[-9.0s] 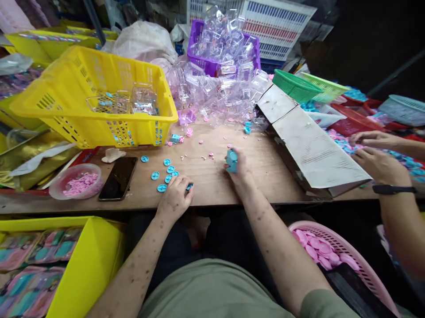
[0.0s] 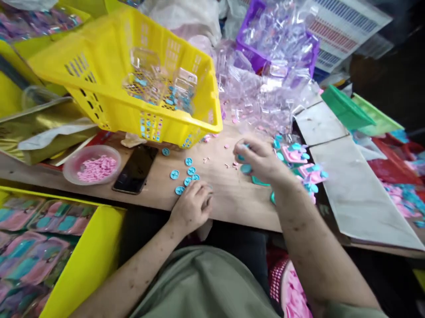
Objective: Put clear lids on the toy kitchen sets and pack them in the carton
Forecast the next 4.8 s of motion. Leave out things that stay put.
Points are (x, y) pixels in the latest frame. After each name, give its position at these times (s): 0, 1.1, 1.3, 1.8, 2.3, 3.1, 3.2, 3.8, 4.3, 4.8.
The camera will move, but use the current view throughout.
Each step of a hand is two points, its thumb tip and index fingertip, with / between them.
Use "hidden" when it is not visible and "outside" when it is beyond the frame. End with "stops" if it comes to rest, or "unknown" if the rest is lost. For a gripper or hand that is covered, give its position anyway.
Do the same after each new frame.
blue plastic disc: hidden (202, 186) (202, 186) (203, 186) (203, 184) (226, 170) (226, 169) (222, 181) stops
left hand: (208, 197)/(214, 194) (210, 168)/(214, 166) (213, 166)/(215, 165) (207, 187)/(208, 184) (207, 188)/(208, 185) (231, 175)/(233, 170) (230, 175)/(232, 171) (224, 183)/(225, 182) (223, 180)/(223, 179) (225, 178)/(224, 177)

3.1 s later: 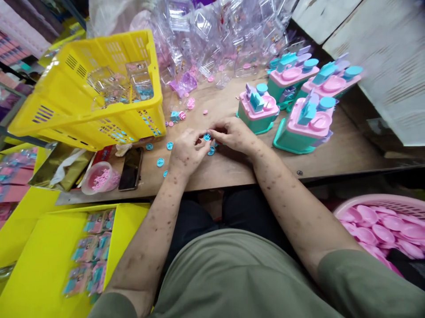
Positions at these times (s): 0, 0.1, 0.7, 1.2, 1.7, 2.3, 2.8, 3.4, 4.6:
blue plastic disc: (211, 151) (211, 151) (211, 151) (211, 151) (211, 151) (230, 160) (230, 160) (230, 161) (228, 163)
blue plastic disc: (207, 138) (206, 137) (211, 151) (210, 151) (211, 149) (212, 147) (212, 140) stops
blue plastic disc: hidden hidden hidden hidden hidden hidden hidden (192, 148) (201, 154)
left hand: (208, 140)/(209, 134) (206, 141)/(209, 136) (209, 151)/(212, 150) (207, 150)/(209, 149) (208, 147)/(209, 146) (210, 150)/(210, 151) (195, 138)/(197, 136) (191, 151)/(196, 144) (200, 156)/(206, 155)
right hand: (206, 133)/(207, 138) (207, 133)/(205, 137) (233, 148)/(218, 143) (229, 147)/(227, 143) (238, 154)/(237, 148) (231, 157)/(227, 152) (230, 158)/(227, 153) (233, 159)/(231, 159) (232, 162)/(228, 164)

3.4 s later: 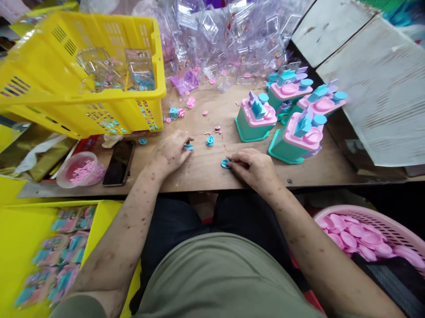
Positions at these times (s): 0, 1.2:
blue plastic disc: (189, 147) (198, 154)
left hand: (187, 150)/(193, 144) (196, 155)/(202, 155)

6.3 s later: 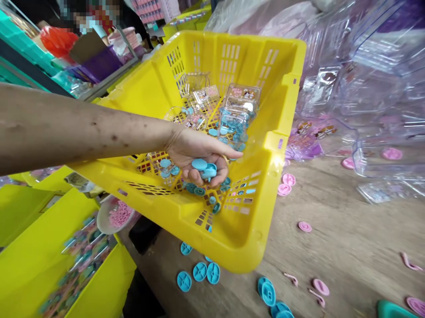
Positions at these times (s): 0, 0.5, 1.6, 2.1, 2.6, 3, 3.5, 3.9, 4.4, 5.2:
handful of blue discs: (205, 169) hidden outside hidden hidden hidden hidden hidden hidden hidden

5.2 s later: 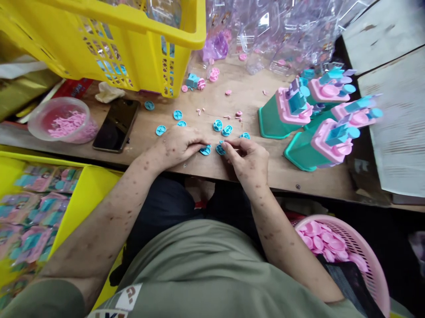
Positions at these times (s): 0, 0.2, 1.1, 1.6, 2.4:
left hand: (202, 146)/(208, 147) (203, 146)/(209, 146) (201, 150)/(206, 154) (203, 153)/(206, 154) (147, 138)/(148, 130)
right hand: (221, 142)/(222, 145) (221, 143)/(222, 145) (221, 145)/(224, 147) (219, 152)/(218, 154) (202, 149)/(202, 134)

